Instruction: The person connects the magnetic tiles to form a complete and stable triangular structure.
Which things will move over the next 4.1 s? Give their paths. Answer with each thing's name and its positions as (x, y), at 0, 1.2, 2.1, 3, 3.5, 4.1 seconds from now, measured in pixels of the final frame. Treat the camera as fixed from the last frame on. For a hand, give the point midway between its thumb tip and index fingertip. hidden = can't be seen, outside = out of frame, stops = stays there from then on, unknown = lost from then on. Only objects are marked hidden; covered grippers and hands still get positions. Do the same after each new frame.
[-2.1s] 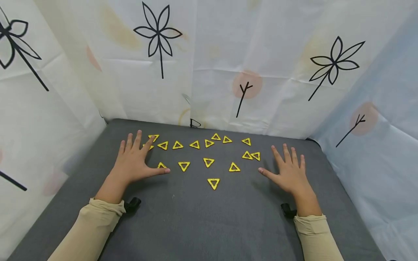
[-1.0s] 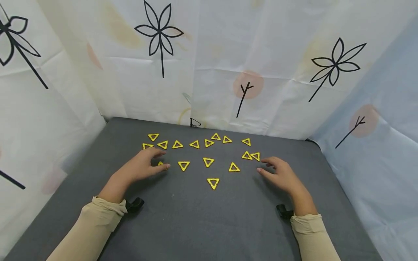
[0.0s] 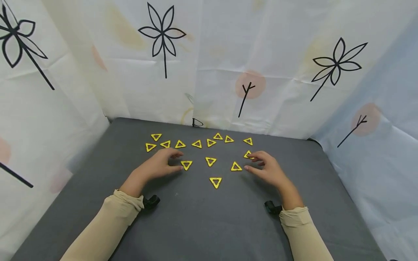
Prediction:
yellow and red triangular magnetic tile: (187, 165) (188, 165) (194, 165) (194, 164) (194, 165) (197, 166)
left hand: (182, 163) (187, 165) (193, 166) (193, 166) (193, 166) (197, 168)
right hand: (246, 163) (216, 156) (211, 161) (209, 162) stops

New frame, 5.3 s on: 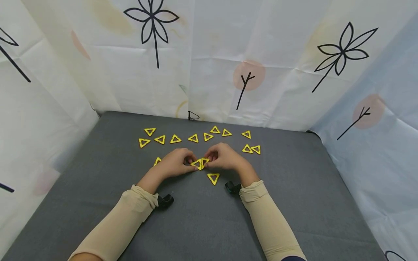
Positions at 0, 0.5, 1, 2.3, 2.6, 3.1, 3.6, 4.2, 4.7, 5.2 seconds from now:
yellow and red triangular magnetic tile: (158, 162) (158, 162) (158, 162) (158, 162) (158, 162) (161, 162) (161, 163) (162, 162) (166, 162) (167, 162)
left hand: (196, 167) (196, 167) (197, 166) (191, 160) (175, 154) (162, 163) (160, 166) (163, 165) (166, 165) (167, 165)

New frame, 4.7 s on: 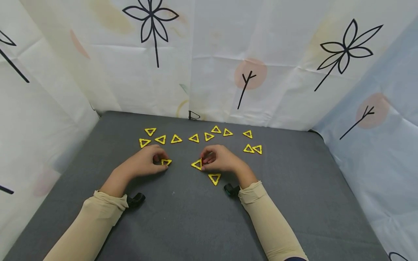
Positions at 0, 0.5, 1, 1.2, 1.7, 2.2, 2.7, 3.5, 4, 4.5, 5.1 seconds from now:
yellow and red triangular magnetic tile: (166, 162) (167, 162) (167, 161) (167, 161) (168, 161) (169, 163) (170, 165) (171, 164) (187, 156) (197, 156) (198, 158)
left hand: (166, 165) (167, 165) (168, 165) (168, 165) (166, 165) (170, 168) (172, 168) (170, 166) (187, 161) (195, 159) (196, 161)

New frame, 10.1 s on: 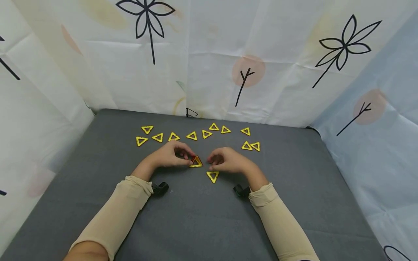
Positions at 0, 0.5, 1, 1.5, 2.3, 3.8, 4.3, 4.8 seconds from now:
yellow and red triangular magnetic tile: (213, 175) (213, 176) (213, 176) (214, 176) (211, 178) (199, 162) stops
right hand: (207, 166) (211, 175) (212, 178) (212, 178) (210, 180) (195, 163) (197, 161) (199, 160)

